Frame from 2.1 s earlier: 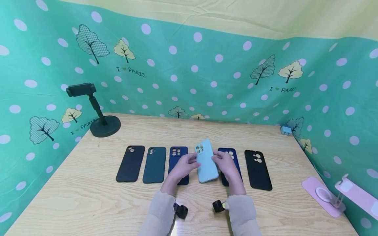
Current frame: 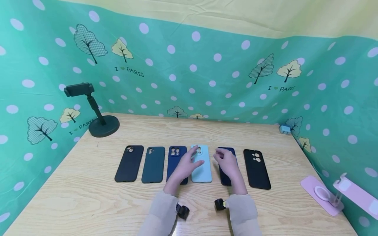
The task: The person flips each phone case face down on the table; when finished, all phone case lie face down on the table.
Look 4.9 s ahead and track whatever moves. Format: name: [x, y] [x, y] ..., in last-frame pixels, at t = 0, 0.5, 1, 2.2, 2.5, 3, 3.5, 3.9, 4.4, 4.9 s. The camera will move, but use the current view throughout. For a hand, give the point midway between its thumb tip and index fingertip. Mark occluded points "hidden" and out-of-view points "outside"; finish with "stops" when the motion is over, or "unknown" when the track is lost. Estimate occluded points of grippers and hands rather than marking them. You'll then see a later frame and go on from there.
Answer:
left hand: [198, 153] [215, 153] [220, 158] [219, 161] [220, 161] [219, 159] [220, 158] [220, 157] [222, 158] [225, 159]
right hand: [213, 153] [232, 152] [236, 155] [235, 158] [235, 156] [232, 157] [231, 157] [228, 155] [227, 155] [225, 155]

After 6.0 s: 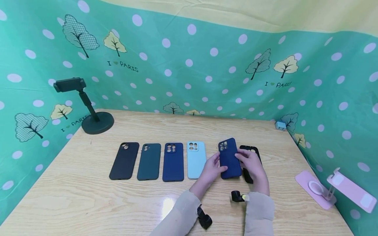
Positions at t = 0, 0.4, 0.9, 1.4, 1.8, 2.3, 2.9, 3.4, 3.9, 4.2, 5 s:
navy blue phone case: [230, 159] [228, 160] [225, 160] [224, 161] [224, 161] [222, 161] stops
left hand: [222, 160] [220, 160] [219, 159] [219, 159] [218, 158] [216, 157] [214, 156] [219, 153] [235, 153] [240, 155] [242, 158]
right hand: [235, 152] [235, 156] [232, 157] [231, 159] [230, 159] [229, 158] [227, 158] [237, 153] [256, 154] [262, 159] [261, 165]

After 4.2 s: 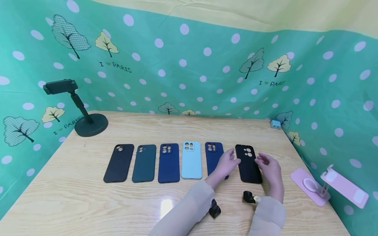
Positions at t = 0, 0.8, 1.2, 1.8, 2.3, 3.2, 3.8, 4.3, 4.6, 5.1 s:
right hand: [257, 158] [256, 163] [255, 163] [253, 157] [253, 157] [251, 156] [246, 154] [243, 152] stops

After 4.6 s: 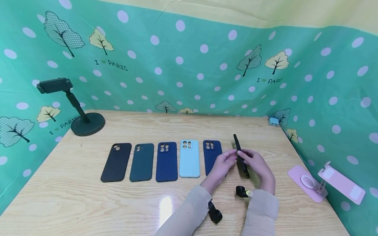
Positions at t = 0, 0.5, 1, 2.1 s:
right hand: [239, 151] [241, 149] [250, 151] [249, 158]

